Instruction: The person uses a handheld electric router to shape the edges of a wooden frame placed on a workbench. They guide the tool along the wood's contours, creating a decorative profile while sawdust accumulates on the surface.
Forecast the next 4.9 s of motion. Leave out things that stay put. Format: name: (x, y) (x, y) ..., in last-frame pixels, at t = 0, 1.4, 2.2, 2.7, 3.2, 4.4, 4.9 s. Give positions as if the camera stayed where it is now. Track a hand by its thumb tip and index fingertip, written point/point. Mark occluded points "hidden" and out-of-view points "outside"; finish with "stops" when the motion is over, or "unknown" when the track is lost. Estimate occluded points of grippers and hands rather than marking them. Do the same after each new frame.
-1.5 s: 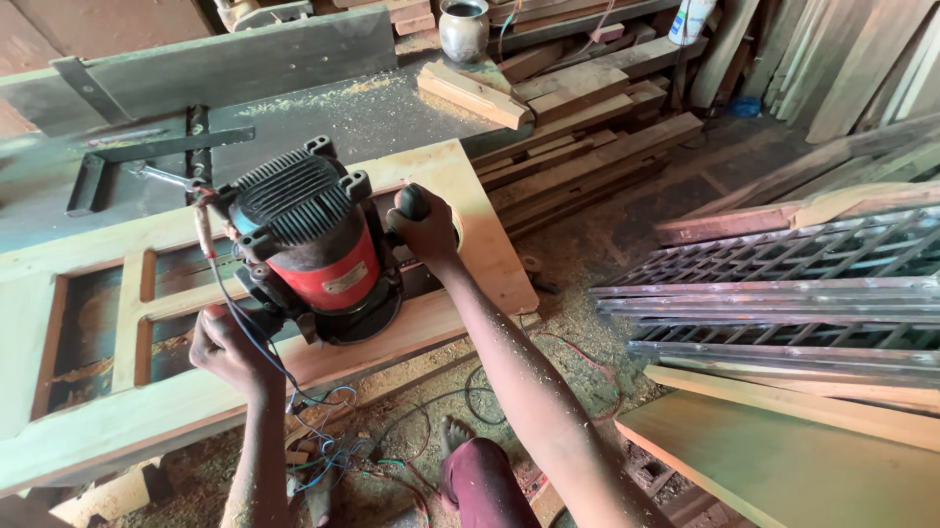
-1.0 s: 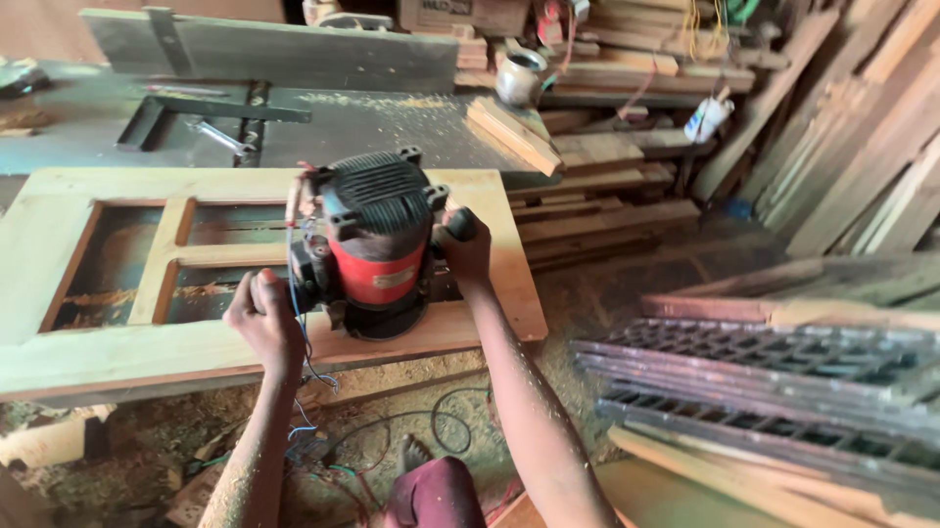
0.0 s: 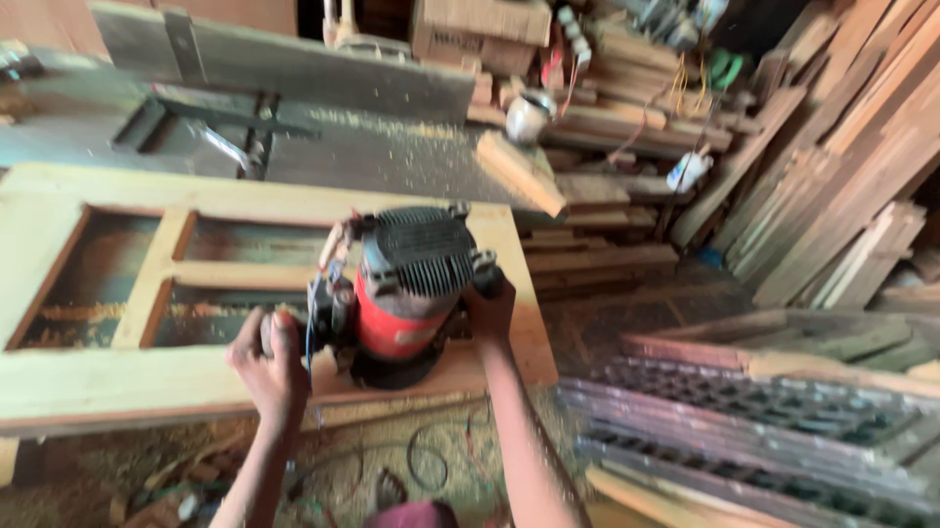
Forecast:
red and black electric router: (402, 298) (404, 280) (412, 254) (415, 248) (415, 246) (406, 276) (410, 286)
left hand: (280, 312)/(281, 338) (275, 277)/(278, 311) (292, 244)/(294, 279) (293, 238)/(295, 271) (293, 245)/(289, 281) (291, 306)/(283, 342) (299, 319)/(294, 346)
right hand: (464, 283)/(469, 278) (471, 283)/(476, 282) (475, 264)/(481, 266) (474, 259)/(479, 262) (471, 251)/(476, 250) (456, 259)/(457, 253) (460, 270)/(463, 259)

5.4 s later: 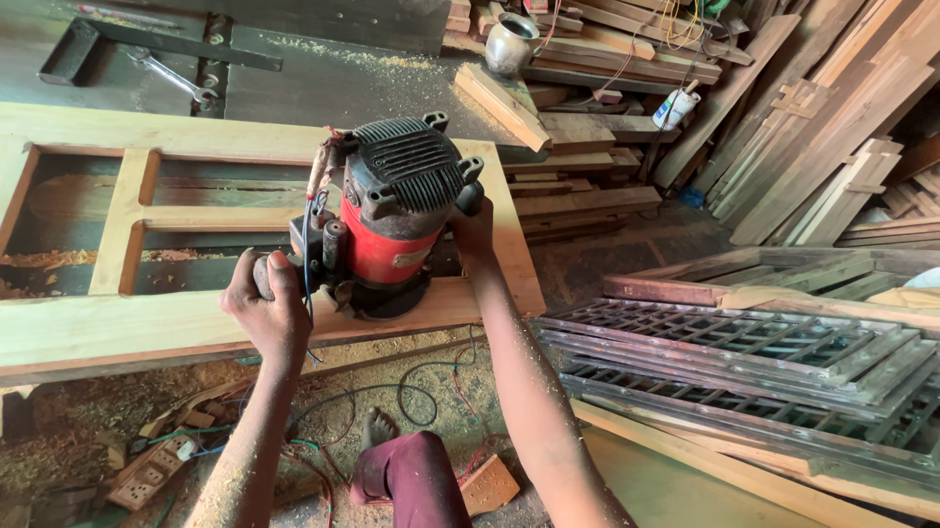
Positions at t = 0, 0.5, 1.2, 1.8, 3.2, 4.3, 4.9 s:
red and black electric router: (394, 223) (392, 222) (394, 221) (386, 209) (398, 163) (375, 159) (273, 153)
left hand: (278, 252)/(277, 280) (275, 248)/(273, 282) (266, 231)/(267, 258) (252, 207)/(255, 241) (271, 149)/(280, 180) (234, 157)/(242, 188) (91, 163)/(123, 204)
right hand: (441, 206)/(442, 199) (447, 209)/(448, 201) (455, 211)/(461, 217) (460, 219)/(470, 224) (462, 179)/(471, 182) (439, 173)/(444, 175) (361, 160)/(369, 157)

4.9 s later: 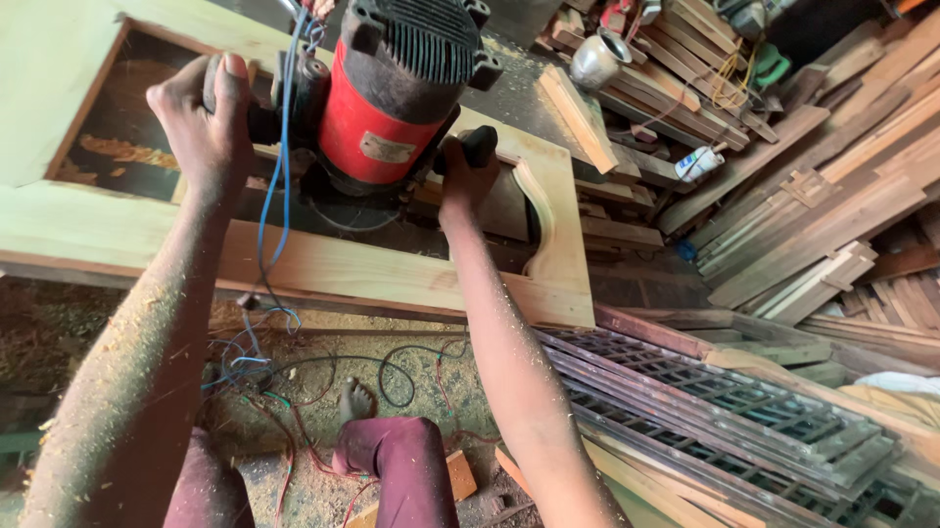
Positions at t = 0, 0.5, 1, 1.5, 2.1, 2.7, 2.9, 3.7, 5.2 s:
red and black electric router: (385, 110) (325, 87) (301, 74) (273, 73) (235, 68) (234, 72) (234, 83) (230, 122) (342, 160)
left hand: (230, 66)/(231, 114) (152, 30)/(160, 95) (104, 20)/(109, 85) (53, 3)/(96, 72) outside/(39, 59) outside/(26, 78) outside/(21, 98) outside/(7, 171) (149, 146)/(168, 198)
right hand: (451, 141)/(459, 141) (412, 120)/(420, 120) (388, 112)/(396, 112) (370, 100)/(381, 100) (344, 82)/(355, 82) (338, 86)/(347, 86) (338, 93)/(347, 92) (335, 126)/(345, 129) (419, 179)/(428, 175)

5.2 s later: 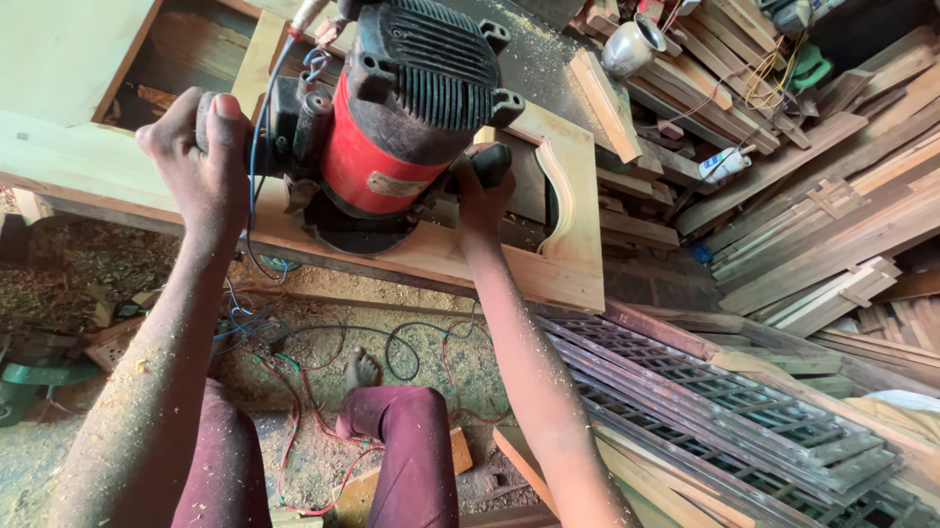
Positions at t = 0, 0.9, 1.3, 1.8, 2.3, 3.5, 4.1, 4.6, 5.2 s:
red and black electric router: (394, 135) (464, 160) (508, 179) (519, 185) (512, 180) (477, 277) (437, 270) (443, 187) (431, 177)
left hand: (223, 103)/(228, 156) (337, 121)/(315, 154) (400, 139)/(371, 165) (423, 142)/(396, 164) (424, 108)/(442, 126) (280, 179)/(283, 127) (284, 152)/(270, 122) (346, 92)/(342, 105) (361, 73)/(338, 93)
right hand: (461, 161)/(470, 158) (518, 187)/(521, 199) (550, 209)/(559, 211) (562, 215)/(573, 221) (556, 237)/(560, 244) (511, 292)/(525, 279) (516, 278)/(504, 272) (477, 255)/(488, 236) (468, 251)/(478, 220)

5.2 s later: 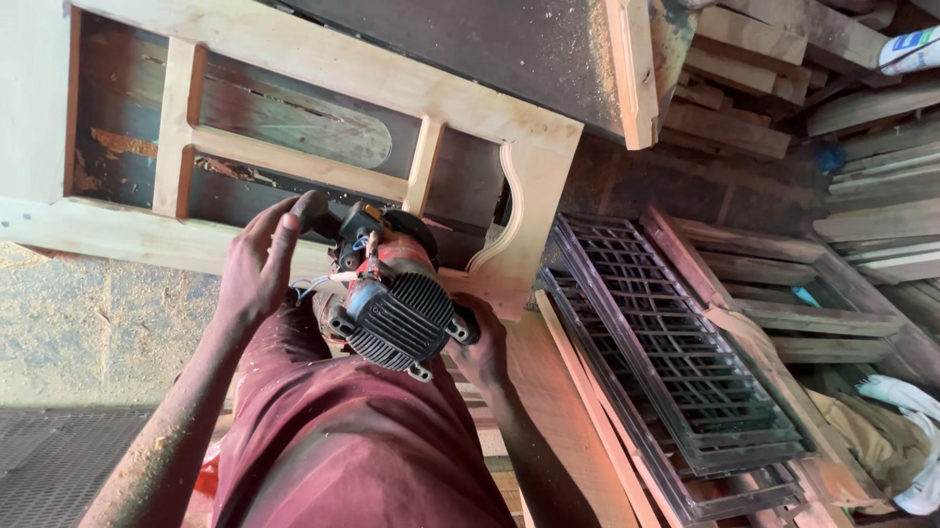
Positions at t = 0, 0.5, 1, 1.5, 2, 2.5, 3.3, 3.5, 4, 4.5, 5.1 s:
red and black electric router: (388, 290) (403, 302) (412, 306) (425, 303) (413, 283) (385, 141) (417, 151) stops
wooden door frame: (264, 155) (264, 155) (264, 155) (264, 155) (264, 155) (264, 155) (281, 166) (276, 169) (278, 172) (285, 164) (300, 160)
left hand: (295, 217)/(294, 196) (347, 231)/(322, 199) (351, 241)/(329, 210) (358, 245)/(345, 200) (324, 253)/(311, 223) (323, 205)/(297, 175) (233, 187)/(201, 176) (214, 166)/(184, 175) (222, 179)/(188, 176) (227, 187)/(203, 170) (266, 275)/(252, 222)
right hand: (439, 328)/(455, 298) (447, 329)/(459, 303) (492, 319)/(473, 304) (480, 325)/(480, 308) (481, 279)/(470, 279) (465, 87)/(466, 86) (501, 249)/(554, 252) (504, 255)/(547, 255) (514, 264)/(548, 260) (467, 288)/(494, 265) (439, 313)/(458, 284)

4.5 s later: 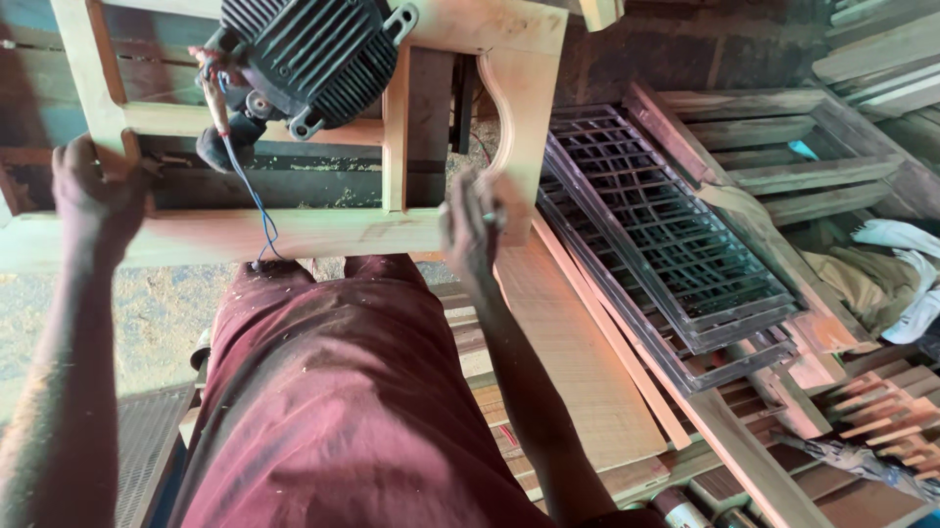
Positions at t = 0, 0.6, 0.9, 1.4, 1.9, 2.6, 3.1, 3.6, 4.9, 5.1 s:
wooden door frame: (206, 125) (208, 112) (209, 100) (233, 106) (209, 111) (203, 111) (195, 114) (237, 114) (285, 139) (277, 130)
left hand: (140, 169)/(104, 157) (219, 252)/(177, 200) (241, 241)/(187, 197) (243, 263)/(191, 233) (224, 229)/(186, 198) (239, 212)/(219, 209) (237, 202)/(230, 206) (252, 208)/(248, 197) (367, 276)/(384, 225) (376, 267)/(385, 222)
right hand: (444, 204)/(464, 170) (422, 240)/(431, 203) (399, 226)/(396, 191) (406, 212)/(397, 180) (404, 217)/(397, 187) (355, 203)/(367, 187) (358, 218)/(369, 204) (418, 254)/(432, 223) (492, 259)/(508, 215) (451, 256)/(472, 200)

